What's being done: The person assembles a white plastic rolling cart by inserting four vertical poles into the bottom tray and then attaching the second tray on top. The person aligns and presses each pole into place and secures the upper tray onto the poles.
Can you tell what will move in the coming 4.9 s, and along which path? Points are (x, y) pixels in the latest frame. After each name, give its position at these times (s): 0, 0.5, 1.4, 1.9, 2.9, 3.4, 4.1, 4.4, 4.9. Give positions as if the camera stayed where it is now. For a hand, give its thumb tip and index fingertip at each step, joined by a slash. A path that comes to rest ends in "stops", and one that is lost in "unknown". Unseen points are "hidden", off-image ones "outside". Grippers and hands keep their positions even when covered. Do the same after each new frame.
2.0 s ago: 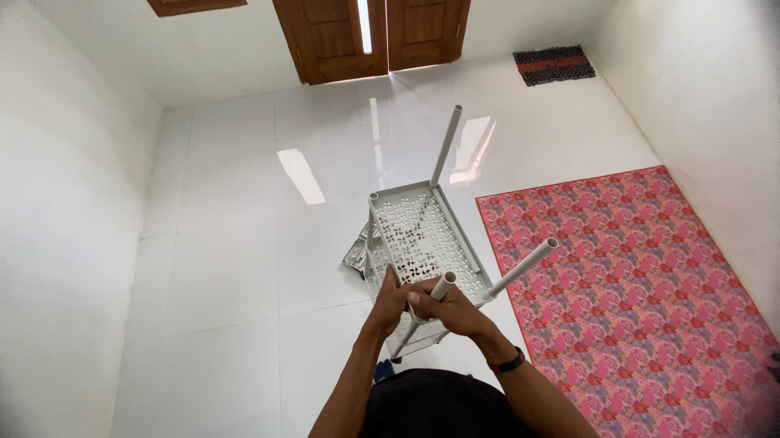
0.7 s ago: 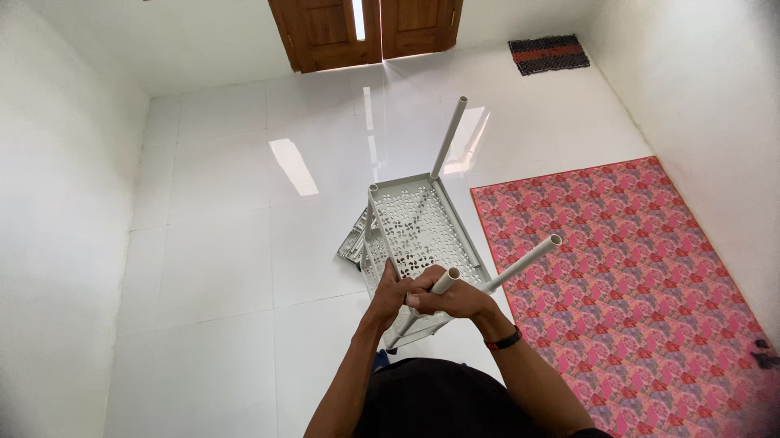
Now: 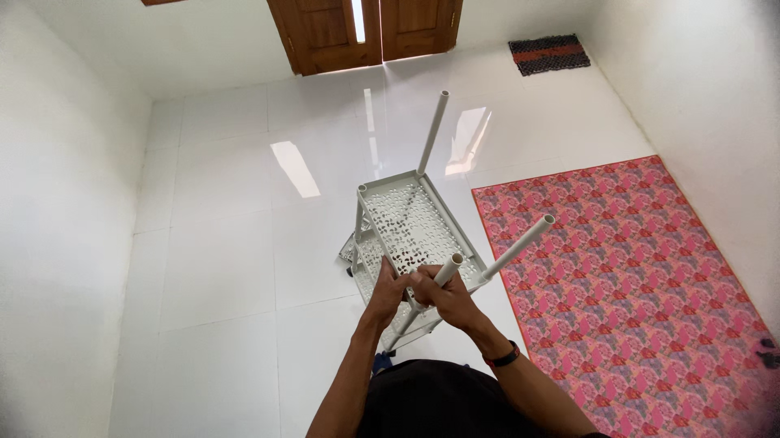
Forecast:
white plastic rolling cart: (411, 237) (411, 234) (421, 237) (409, 234) (404, 244) (411, 245) (388, 240) (395, 241) (412, 250)
white plastic pole: (439, 280) (442, 270) (431, 279) (442, 259) (424, 227) (385, 247) (458, 231) stops
left hand: (412, 277)/(399, 252) (416, 273)/(404, 251) (420, 272)/(412, 248) (416, 272)/(392, 250) (405, 286)/(396, 257) (407, 284)/(401, 254) (379, 270)/(376, 239) (376, 274)/(377, 238) (379, 262)/(385, 243)
right hand: (417, 275)/(429, 297) (428, 266)/(426, 278) (431, 272)/(435, 283) (434, 261)/(431, 283) (443, 229)/(428, 228) (417, 251)/(415, 229) (494, 258)/(485, 263) (470, 242)/(453, 238) (451, 252)/(443, 246)

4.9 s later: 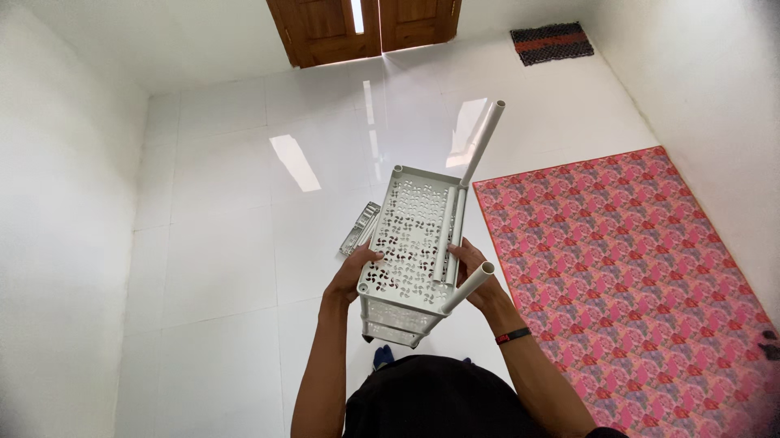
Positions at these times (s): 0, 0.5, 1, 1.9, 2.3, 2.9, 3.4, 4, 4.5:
white plastic rolling cart: (412, 243) (424, 234) (439, 220) (435, 232) (452, 239) (453, 238) (460, 253) (447, 244) (460, 250)
white plastic pole: (467, 288) (467, 288) (467, 288) (435, 244) (434, 254) (435, 253) (442, 264) (452, 256) (448, 263)
left hand: (379, 256)/(385, 236) (341, 243)/(349, 243) (389, 259)/(416, 256) (399, 251)/(413, 267) (399, 255)/(413, 274) (402, 255)/(412, 276) (405, 260)/(413, 285) (411, 262)/(424, 279) (410, 262)/(422, 282)
right hand: (451, 246)/(443, 239) (466, 239)/(457, 234) (465, 238)/(465, 221) (432, 251)/(426, 237) (412, 245)/(419, 265) (417, 245)/(411, 255) (407, 255)/(425, 275) (431, 233)/(433, 261) (421, 249)/(435, 266)

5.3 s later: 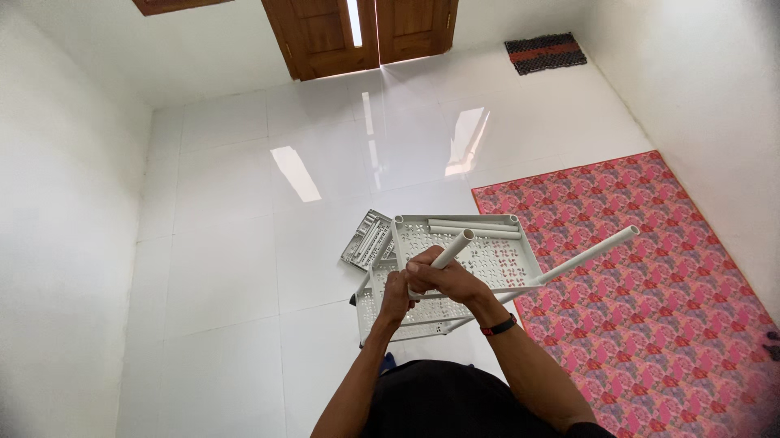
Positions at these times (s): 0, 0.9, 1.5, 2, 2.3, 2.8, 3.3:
white plastic pole: (444, 259) (448, 258) (447, 245) (447, 259) (442, 240) (449, 255) (440, 243)
right hand: (411, 263)/(431, 282) (421, 257)/(438, 279) (429, 245)/(429, 270) (415, 269)/(428, 285) (431, 241)/(425, 250) (425, 249)/(433, 276) (437, 246)/(429, 246)

